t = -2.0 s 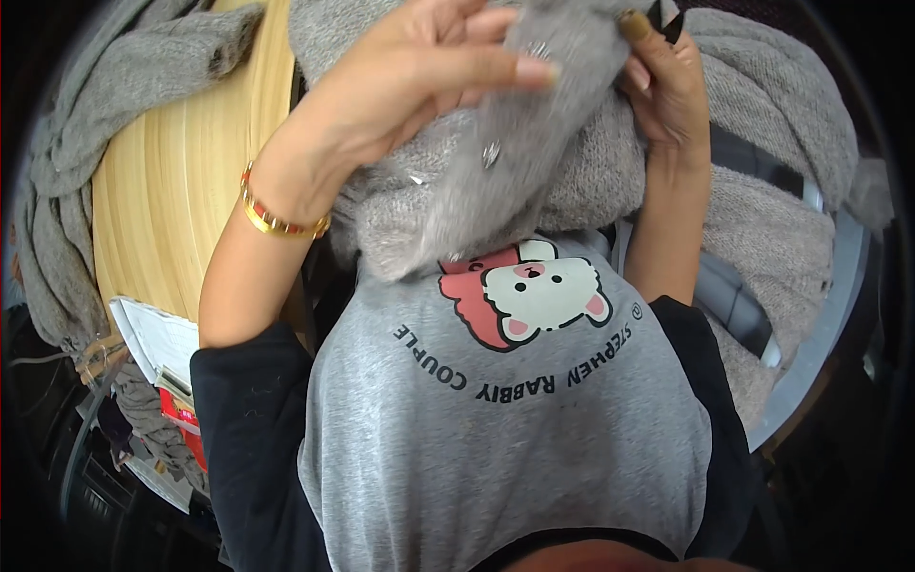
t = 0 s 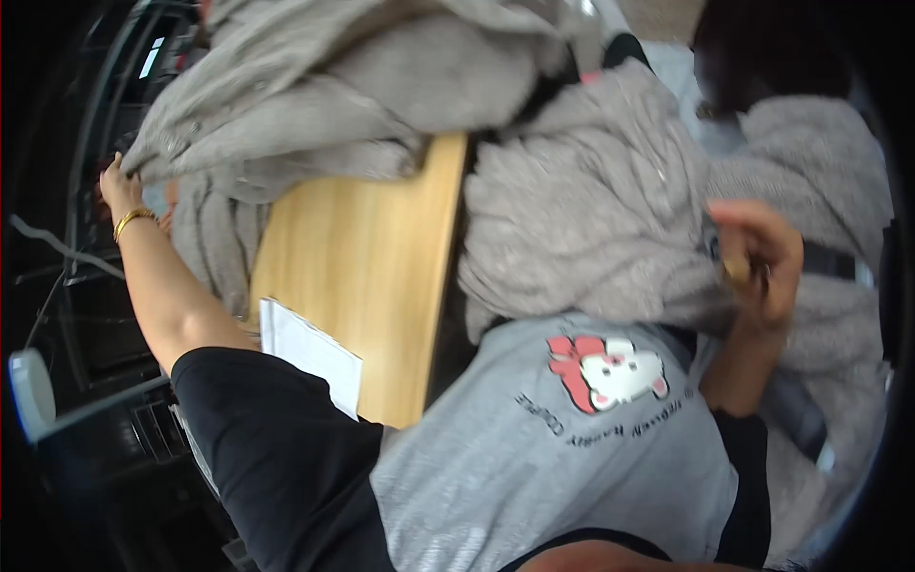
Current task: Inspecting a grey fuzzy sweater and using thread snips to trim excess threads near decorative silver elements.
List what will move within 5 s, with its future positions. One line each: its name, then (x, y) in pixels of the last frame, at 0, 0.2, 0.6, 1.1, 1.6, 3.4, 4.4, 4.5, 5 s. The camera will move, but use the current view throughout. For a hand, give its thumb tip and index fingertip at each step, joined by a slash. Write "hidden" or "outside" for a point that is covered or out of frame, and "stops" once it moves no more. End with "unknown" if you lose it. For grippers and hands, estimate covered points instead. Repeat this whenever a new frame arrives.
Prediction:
black thread snips: (759, 272) (731, 205) (713, 185) hidden hidden (683, 137) (649, 186) (648, 184) (637, 209)
grey fuzzy sweater with silver buttons: (350, 79) (385, 122) stops
grey fuzzy sweater with silver buttons: (593, 172) (593, 172) (592, 196) (561, 176) (665, 162) (546, 169) (560, 159) (559, 161) (572, 170)
left hand: (156, 137)/(153, 131) (249, 103)/(240, 104) (554, 227)/(578, 195) (541, 18)/outside (539, 141)/(538, 122) (446, 54)/(459, 45) (510, 97)/(520, 75) (520, 90)/(529, 74) (550, 100)/(553, 95)
right hand: (732, 265)/(703, 202) (703, 208)/(685, 161) (684, 192)/(679, 161) (683, 223)/(662, 171) unknown

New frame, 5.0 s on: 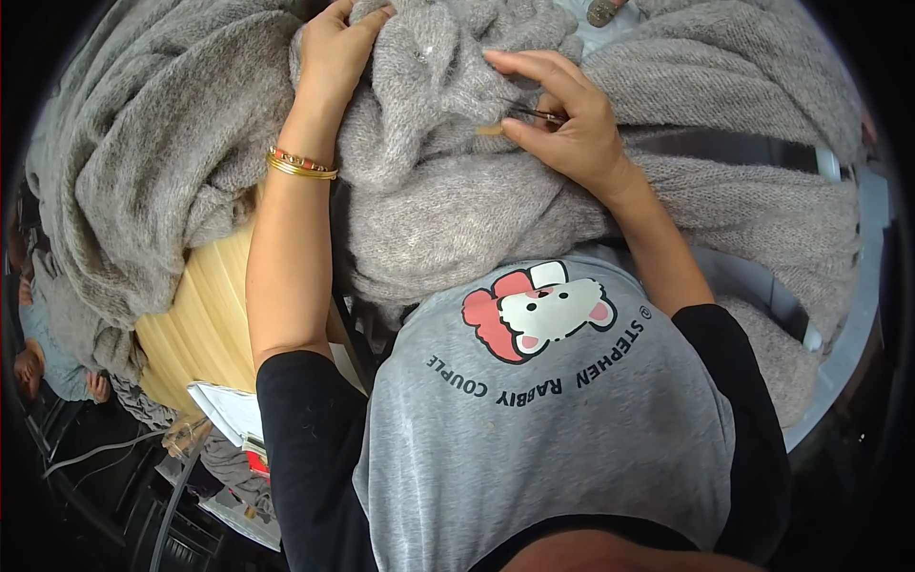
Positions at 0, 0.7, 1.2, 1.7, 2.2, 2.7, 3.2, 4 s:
black thread snips: (538, 114) (598, 60) (588, 64) (583, 65) (545, 68) (555, 83) (548, 89) (546, 91)
grey fuzzy sweater with silver buttons: (429, 86) (473, 84) (469, 89) (459, 98) (449, 103) (456, 113) stops
left hand: (375, 14)/(376, 6) (442, 27)/(471, 25) (496, 47)/(513, 30) (478, 51)/(490, 45) (472, 36)/(474, 39) (491, 38)/(481, 39) (490, 41)/(484, 43) (490, 38)/(489, 42)
right hand: (511, 116)/(495, 63) (564, 70)/(531, 52) (547, 82)/(524, 66) (552, 84)/(523, 73) (546, 86)/(529, 38) (538, 98)/(523, 58) (538, 105)/(521, 64) (535, 106)/(521, 63)

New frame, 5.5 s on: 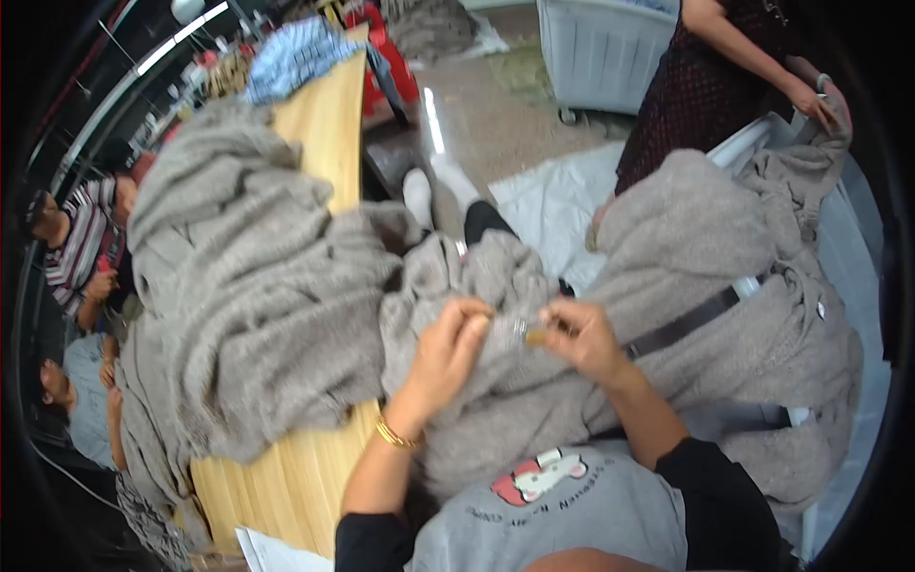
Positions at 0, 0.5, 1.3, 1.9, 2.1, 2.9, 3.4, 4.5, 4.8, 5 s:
black thread snips: (555, 325) (596, 295) (660, 269) (617, 278) (547, 352) (567, 314) (573, 309) (519, 335) (515, 340) (518, 343)
grey fuzzy sweater with silver buttons: (479, 315) (486, 348) (501, 348) (490, 358) (489, 366) (486, 354) (490, 353) (462, 368) (452, 383) (462, 373)
left hand: (481, 322)/(482, 314) (455, 318)/(472, 312) (473, 367)/(472, 338) (481, 356)/(484, 339) (486, 349)/(492, 337) (449, 325)/(458, 327) (483, 352)/(483, 329) (476, 323)/(479, 327) (472, 346)/(478, 343) (483, 331)/(488, 331)
right hand: (539, 336)/(542, 334) (571, 303)/(562, 293) (641, 275)/(635, 262) (596, 286)/(592, 263) (525, 348)/(513, 311) (556, 314)/(557, 335) (566, 310)/(554, 328) (514, 349)/(496, 322) (512, 354)/(496, 330) (513, 357)/(493, 336)

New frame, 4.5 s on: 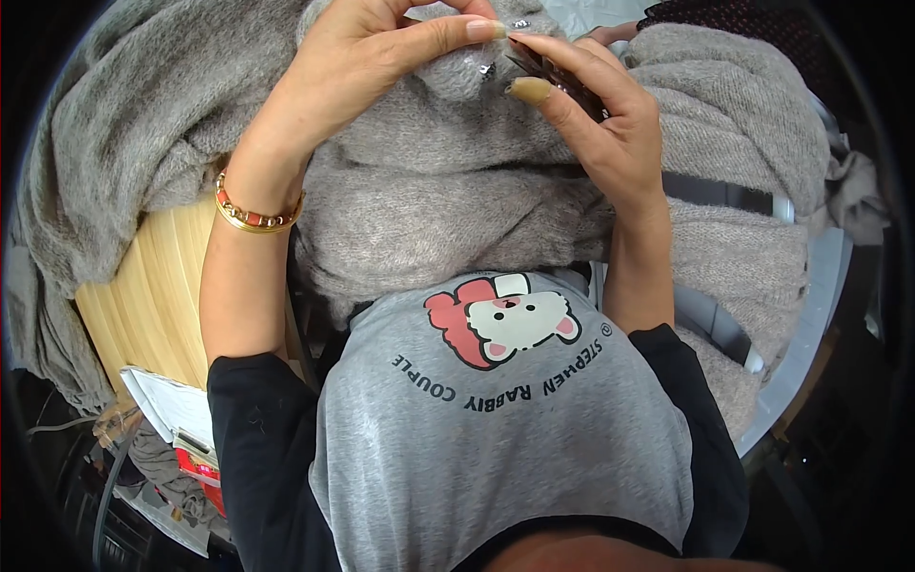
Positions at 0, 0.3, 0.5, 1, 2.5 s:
black thread snips: (555, 77) (537, 86) (542, 92) (552, 93) (632, 140)
grey fuzzy sweater with silver buttons: (443, 93) (431, 106) (440, 102) (390, 68) (455, 95)
left hand: (505, 21)/(503, 32) (510, 40)/(519, 43) (517, 36)/(519, 43) (513, 49)/(508, 41) (369, 140)/(362, 128)
right hand: (535, 96)/(524, 44) (522, 106)/(508, 60) (521, 110)/(505, 66) (534, 103)/(517, 73) (588, 132)/(578, 99)

